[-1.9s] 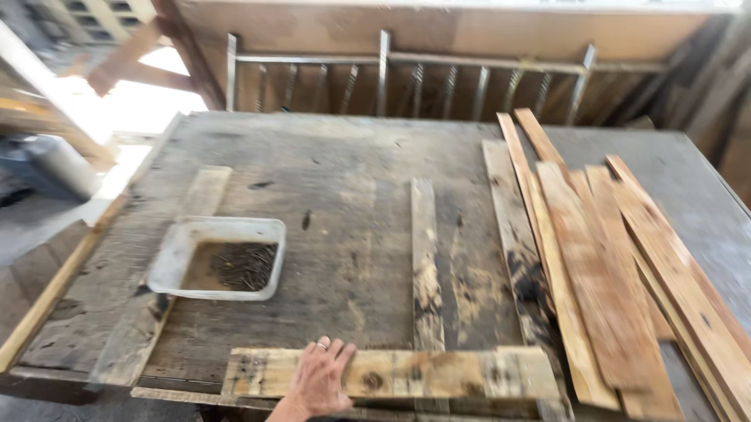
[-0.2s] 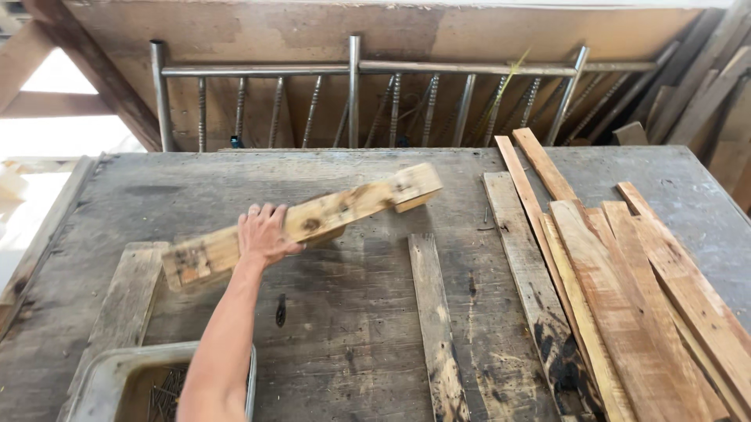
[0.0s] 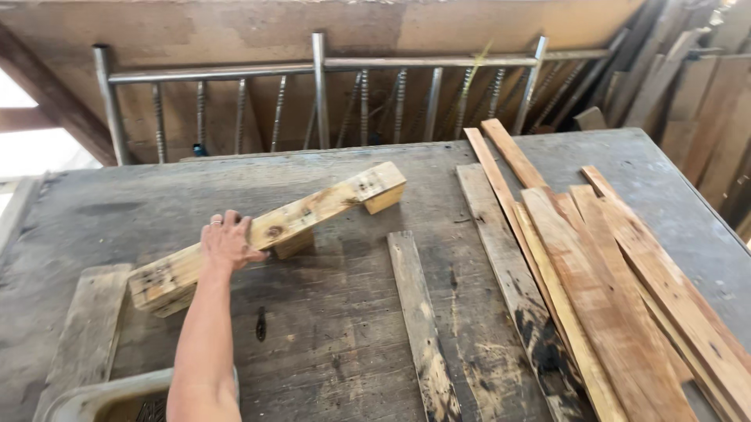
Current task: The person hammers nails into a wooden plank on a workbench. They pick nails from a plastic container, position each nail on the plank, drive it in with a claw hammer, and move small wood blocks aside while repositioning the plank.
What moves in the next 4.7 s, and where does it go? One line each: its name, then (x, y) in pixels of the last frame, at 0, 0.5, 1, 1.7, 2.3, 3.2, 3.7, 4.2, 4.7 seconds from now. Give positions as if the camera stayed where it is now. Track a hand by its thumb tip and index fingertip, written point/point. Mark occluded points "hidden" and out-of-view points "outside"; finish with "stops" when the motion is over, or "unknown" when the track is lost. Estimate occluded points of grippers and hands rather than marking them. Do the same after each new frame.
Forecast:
claw hammer: hidden outside outside outside outside (703, 403) stops
plastic container of nails: (123, 402) (123, 402) (123, 402) (167, 408) outside outside stops
left hand: (271, 257)/(250, 217) (320, 318)/(326, 305) outside/(203, 409) outside outside outside outside outside outside

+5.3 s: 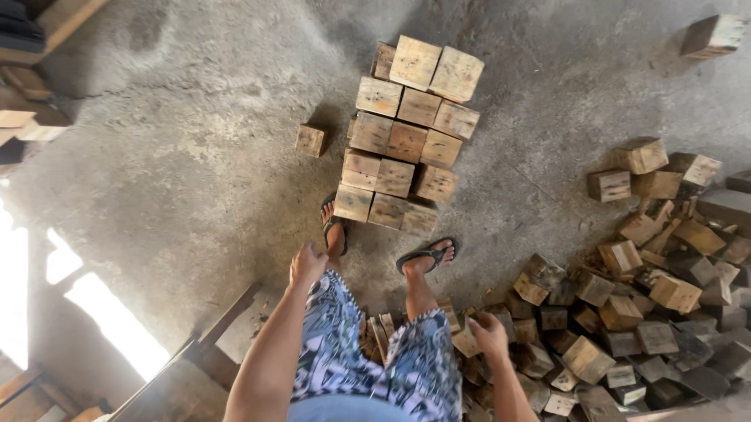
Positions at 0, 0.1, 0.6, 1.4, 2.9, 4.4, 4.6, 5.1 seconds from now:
yellowish wood block: (352, 203) (352, 203) (354, 204) (399, 272) outside outside outside outside
brown stained wood block: (387, 211) (387, 211) (387, 211) (438, 296) outside outside outside outside
grayish wood block: (420, 220) (420, 220) (418, 218) (482, 325) outside outside stops
left hand: (331, 243)/(316, 232) (331, 220)/(313, 208) (364, 197)/(336, 174) (402, 281)/(384, 246) outside outside outside outside
right hand: (459, 302)/(470, 294) (431, 267)/(441, 260) (399, 211)/(431, 206) (472, 328)/(483, 320) outside outside outside outside

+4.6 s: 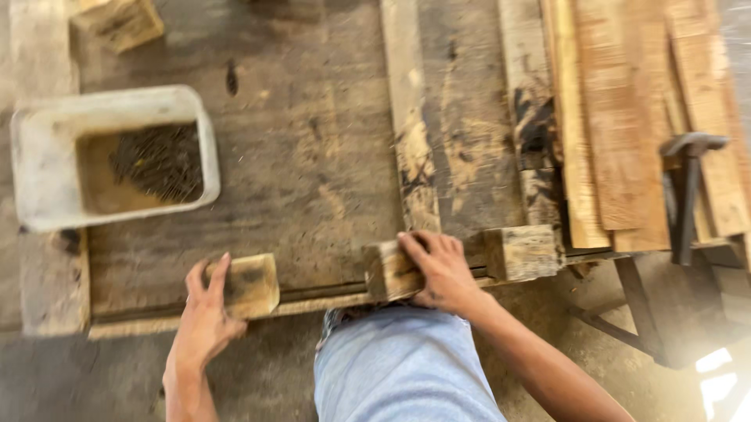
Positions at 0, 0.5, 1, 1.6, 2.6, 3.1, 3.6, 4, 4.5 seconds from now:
yellowish wood block: (245, 286) (239, 284) (228, 278) (228, 278) (228, 278) (228, 278) (228, 278) (231, 267) (247, 244)
brown stained wood block: (394, 270) (381, 268) (386, 265) (380, 257) stops
reddish-brown wooden plank: (610, 100) (610, 100) (622, 84) (623, 87) (413, 284) (393, 274) (351, 241) (403, 196) (416, 201)
left hand: (240, 326)/(225, 256) (216, 264)/(217, 241) (387, 297)/(366, 228) (376, 292)/(335, 278) (363, 273)/(359, 284) (332, 271)/(326, 270) (306, 286)/(291, 283) (258, 274)/(180, 284) (277, 269)/(210, 239)
right hand: (412, 293)/(395, 236) (445, 259)/(469, 205) (569, 203)/(630, 173) (637, 205)/(645, 175) (516, 263)/(499, 213) (480, 275)/(471, 204) (454, 247)/(451, 196) (457, 241)/(470, 184) (454, 247)/(470, 191)

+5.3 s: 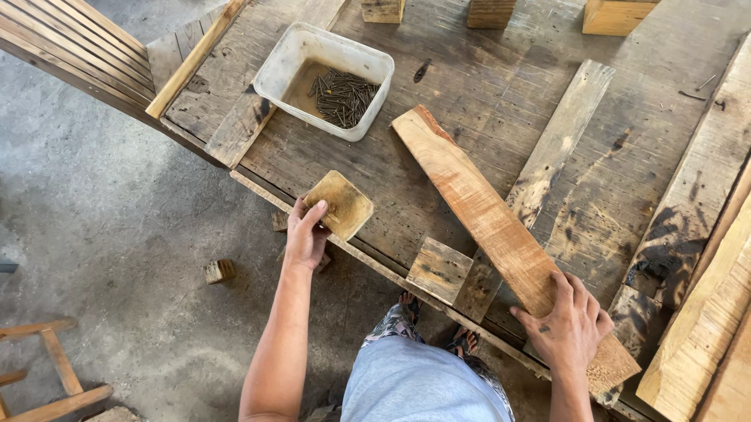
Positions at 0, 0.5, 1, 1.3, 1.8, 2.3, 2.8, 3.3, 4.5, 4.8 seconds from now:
yellowish wood block: (338, 205) (349, 211) (351, 218) (343, 211) (348, 205) (355, 205) (360, 211) (364, 219) (356, 218) (352, 219)
reddish-brown wooden plank: (502, 237) (502, 235) (503, 233) (504, 221) (505, 231) (505, 233) (504, 224) (505, 222) (507, 230) (505, 231)
left hand: (323, 202)/(322, 189) (363, 211)/(341, 185) (363, 224)/(346, 184) (351, 202)/(315, 174) (363, 217)/(339, 173) (345, 174)/(322, 193) (367, 203)/(362, 166) (391, 211)/(367, 190) (366, 242)/(356, 184) (344, 186)/(330, 172)
right hand: (507, 313)/(558, 274) (511, 312)/(561, 272) (518, 315)/(561, 271) (529, 313)/(566, 273) (529, 313)/(564, 269) (522, 311)/(558, 272) (527, 308)/(562, 268) (529, 303)/(562, 264) (522, 310)/(557, 270) (517, 312)/(556, 271)

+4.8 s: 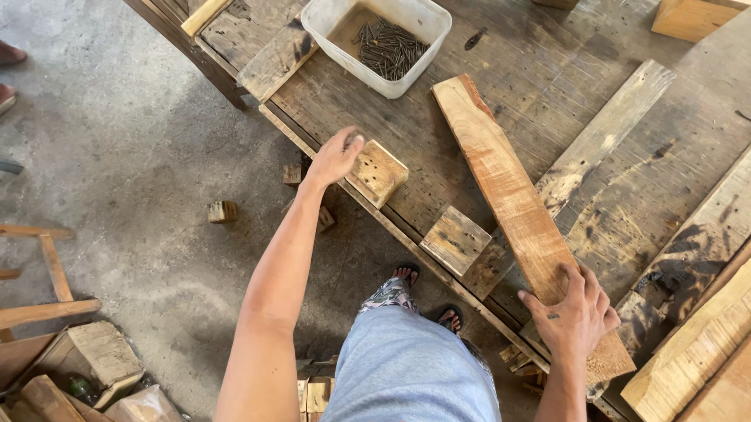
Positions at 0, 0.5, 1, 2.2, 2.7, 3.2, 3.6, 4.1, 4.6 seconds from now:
reddish-brown wooden plank: (523, 219) (522, 221) (523, 221) (519, 228) (481, 255) (451, 249) (442, 248) (438, 247) (436, 245)
left hand: (372, 141)/(359, 125) (372, 204)/(377, 143) (376, 149)/(349, 155) (344, 151)/(344, 147) (365, 197)/(336, 156) (366, 204)/(323, 146) (352, 197)/(322, 149) (345, 192)/(317, 143) (348, 190)/(315, 135)
right hand: (518, 299)/(566, 267) (517, 300)/(565, 269) (515, 297)/(565, 267) (542, 325)/(577, 280) (535, 355)/(562, 305) (519, 353)/(535, 301) (523, 382)/(610, 350) (542, 388)/(604, 376) (538, 382)/(595, 369)

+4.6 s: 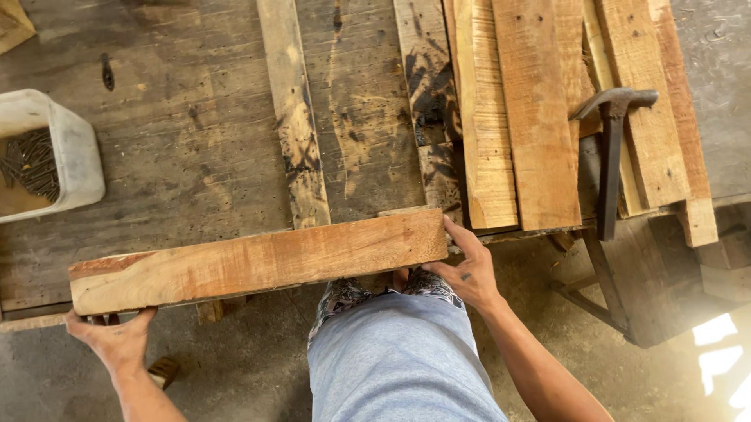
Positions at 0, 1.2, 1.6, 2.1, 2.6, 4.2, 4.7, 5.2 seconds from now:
left hand: (157, 295)/(62, 295) (367, 281)/(364, 213) (371, 278)/(368, 212) (365, 282)/(367, 213) (368, 280)/(368, 213) (145, 167)/(129, 151) (66, 162)/(65, 149) (72, 148)/(71, 141)
right hand: (424, 267)/(445, 217) (413, 268)/(423, 245) stops

